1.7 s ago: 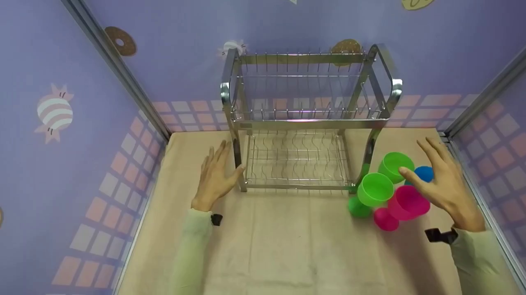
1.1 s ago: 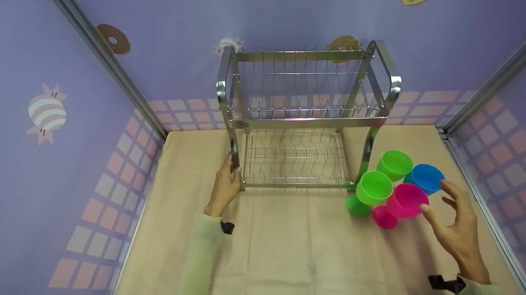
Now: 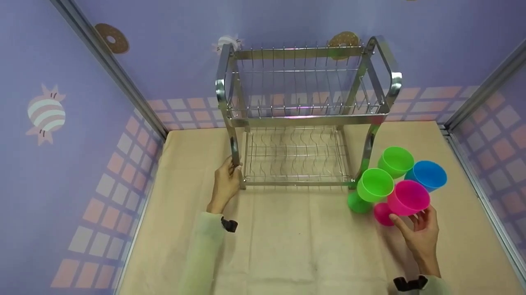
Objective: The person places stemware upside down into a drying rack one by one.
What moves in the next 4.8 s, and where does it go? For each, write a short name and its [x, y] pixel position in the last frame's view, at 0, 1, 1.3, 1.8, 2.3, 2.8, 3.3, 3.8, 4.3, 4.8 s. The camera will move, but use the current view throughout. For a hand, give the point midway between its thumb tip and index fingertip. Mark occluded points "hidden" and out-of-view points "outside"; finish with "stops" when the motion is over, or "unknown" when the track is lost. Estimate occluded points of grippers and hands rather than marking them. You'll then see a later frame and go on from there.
pink plastic goblet: [404, 202] [411, 202] [415, 203] [403, 200] [375, 191] [346, 193] [327, 196] [322, 196] [313, 195] [308, 190]
left hand: [237, 158] [237, 159] [233, 160] [239, 160] [267, 174] [290, 187] [300, 192] [303, 192] [294, 190] [285, 187]
right hand: [402, 203] [409, 200] [413, 202] [400, 199] [368, 190] [336, 192] [316, 195] [312, 195] [316, 197] [319, 207]

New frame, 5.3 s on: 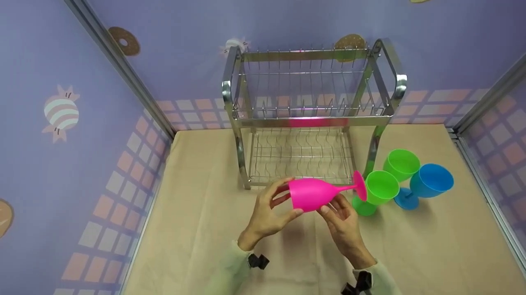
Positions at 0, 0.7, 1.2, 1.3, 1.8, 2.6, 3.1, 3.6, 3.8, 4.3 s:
pink plastic goblet: [321, 193] [329, 187] [331, 181] [333, 176] [358, 144] [386, 84] [371, 56] [364, 55] stops
left hand: [295, 191] [303, 188] [298, 187] [292, 185] [251, 168] [237, 156] stops
right hand: [320, 195] [326, 184] [330, 176] [331, 172] [356, 142] [380, 85] [364, 53] stops

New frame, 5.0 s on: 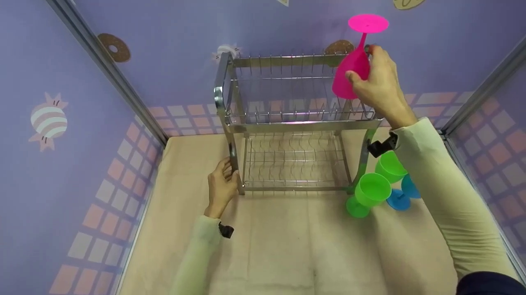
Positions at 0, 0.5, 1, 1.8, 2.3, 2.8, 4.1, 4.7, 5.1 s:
blue plastic goblet: [408, 188] [408, 188] [408, 188] [408, 188] [408, 188] [408, 188] [432, 183] [415, 182] [385, 185]
left hand: [232, 162] [233, 162] [233, 162] [234, 162] [233, 163] [234, 163] [230, 166] [238, 169] [258, 178]
right hand: [353, 57] [373, 66] [418, 101] [448, 169] [430, 187] [416, 185] [428, 183] [412, 182] [378, 184]

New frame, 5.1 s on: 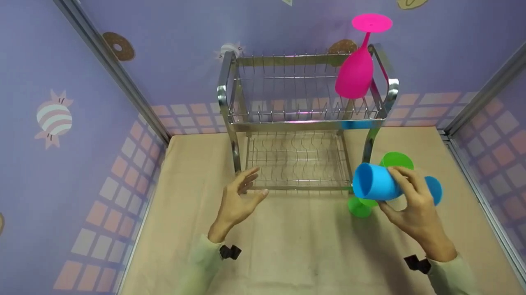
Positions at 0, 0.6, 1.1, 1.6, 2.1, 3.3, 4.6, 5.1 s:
blue plastic goblet: [388, 184] [362, 184] [345, 184] [335, 185] [330, 187] [332, 184] [342, 152] [341, 127]
left hand: [260, 177] [289, 184] [307, 181] [311, 183] [307, 184] [305, 184] [250, 167] [236, 159]
right hand: [380, 184] [351, 184] [334, 184] [324, 185] [320, 186] [333, 182] [341, 146] [338, 123]

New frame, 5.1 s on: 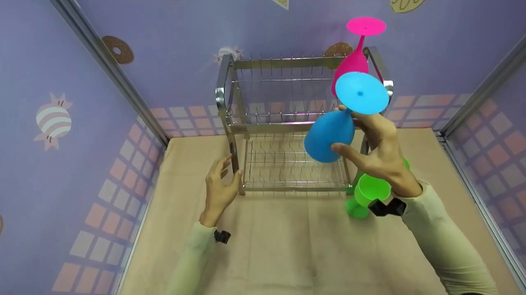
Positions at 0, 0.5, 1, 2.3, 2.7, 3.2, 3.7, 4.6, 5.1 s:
blue plastic goblet: [336, 128] [331, 91] [322, 65] [319, 69] stops
right hand: [334, 124] [328, 89] [318, 61] [317, 61] [322, 62] [352, 78] [386, 126] [391, 188] [373, 198]

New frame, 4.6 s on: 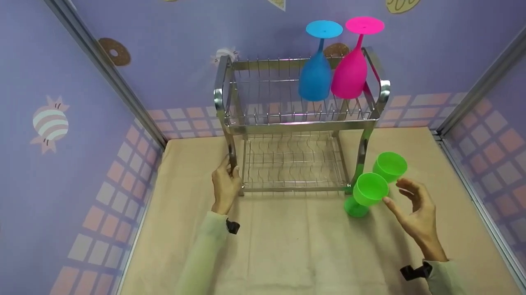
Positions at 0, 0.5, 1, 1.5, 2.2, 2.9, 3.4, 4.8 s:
green plastic goblet: [367, 193] [367, 193] [367, 192] [367, 193] [359, 188] [344, 183] [335, 182] [315, 179]
left hand: [234, 157] [233, 157] [234, 158] [233, 158] [240, 162] [281, 180] [296, 181] [292, 179]
right hand: [389, 187] [371, 196] [364, 190] [364, 191] [356, 188] [337, 180] [326, 179] [317, 187]

